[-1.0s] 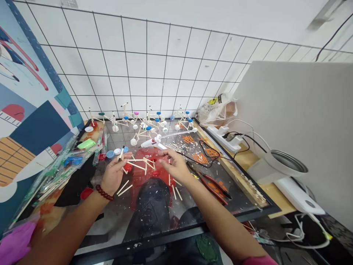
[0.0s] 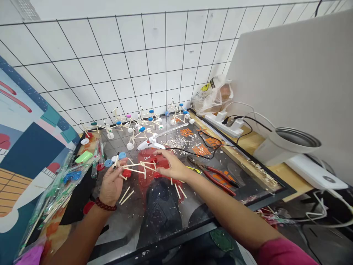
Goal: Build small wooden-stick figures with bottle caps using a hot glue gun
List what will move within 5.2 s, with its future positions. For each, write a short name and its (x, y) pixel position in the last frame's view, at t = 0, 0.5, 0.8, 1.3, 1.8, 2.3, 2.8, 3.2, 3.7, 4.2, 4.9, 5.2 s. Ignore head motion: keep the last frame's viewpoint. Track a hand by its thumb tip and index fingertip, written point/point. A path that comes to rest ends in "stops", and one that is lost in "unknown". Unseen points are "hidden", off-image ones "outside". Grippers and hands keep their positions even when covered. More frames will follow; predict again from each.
short wooden stick: hidden hidden hidden hidden hidden hidden hidden hidden (180, 181) (165, 159) (151, 159) (150, 160)
right hand: (158, 170)/(152, 155) (158, 179)/(151, 150) (160, 178)/(151, 150) (159, 180)/(152, 149) (158, 180)/(151, 150) (157, 181)/(151, 150) (156, 185)/(152, 149) (157, 185)/(152, 149) (184, 176)/(182, 180) (168, 160)/(165, 161) (150, 159)/(148, 163) (148, 160)/(147, 164)

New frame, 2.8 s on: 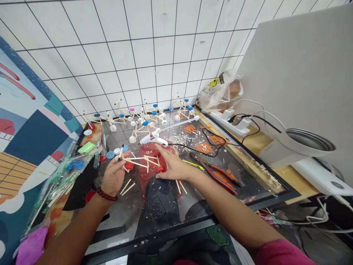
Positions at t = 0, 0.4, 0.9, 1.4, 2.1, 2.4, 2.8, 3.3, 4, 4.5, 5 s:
short wooden stick: hidden hidden (180, 177) (164, 155) (150, 154) (148, 155) (147, 153) (151, 152) (146, 155) stops
right hand: (157, 179)/(154, 143) (157, 179)/(154, 143) (185, 171)/(183, 175) (171, 155)/(167, 156) (151, 153)/(149, 157) (150, 154)/(148, 158) (150, 149)/(149, 152) (157, 149)/(154, 152) (152, 151)/(149, 153) stops

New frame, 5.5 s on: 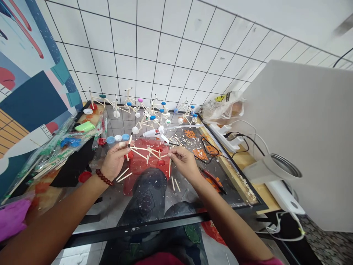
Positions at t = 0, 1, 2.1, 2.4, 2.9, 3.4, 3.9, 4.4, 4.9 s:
right hand: (169, 153)/(167, 156) (153, 158)/(158, 152) (146, 156)/(149, 157) (146, 157)/(148, 158) (146, 157)/(146, 147) (145, 156)/(145, 150) (147, 155)/(146, 149) (150, 160)/(149, 150) (151, 160)/(149, 151)

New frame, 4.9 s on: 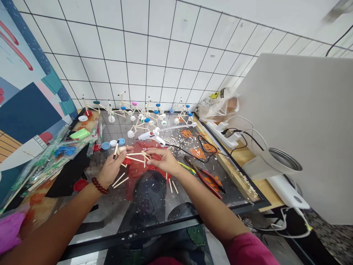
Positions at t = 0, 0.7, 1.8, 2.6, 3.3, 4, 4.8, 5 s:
left hand: (126, 151)/(131, 148) (126, 150)/(132, 148) (130, 160)/(130, 147) (131, 160)/(130, 145) (129, 164)/(129, 148) (129, 163)/(126, 143) (131, 157)/(129, 156) (130, 156)/(128, 156)

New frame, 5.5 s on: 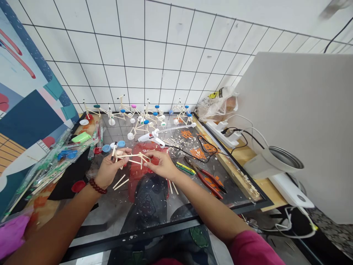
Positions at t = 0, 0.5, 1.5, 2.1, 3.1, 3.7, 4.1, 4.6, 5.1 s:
right hand: (144, 163)/(143, 158) (144, 164)/(143, 157) (150, 155)/(148, 149) (145, 163)/(142, 156) stops

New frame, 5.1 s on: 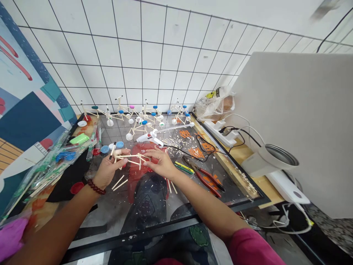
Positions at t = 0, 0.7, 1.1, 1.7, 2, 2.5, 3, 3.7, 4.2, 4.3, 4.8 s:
right hand: (143, 164)/(141, 157) (143, 163)/(141, 156) (144, 163)/(141, 157) (147, 164)/(143, 149) (144, 163)/(142, 156) (144, 165)/(142, 158) (144, 164)/(142, 158) (144, 164)/(142, 158) (143, 167)/(142, 153) stops

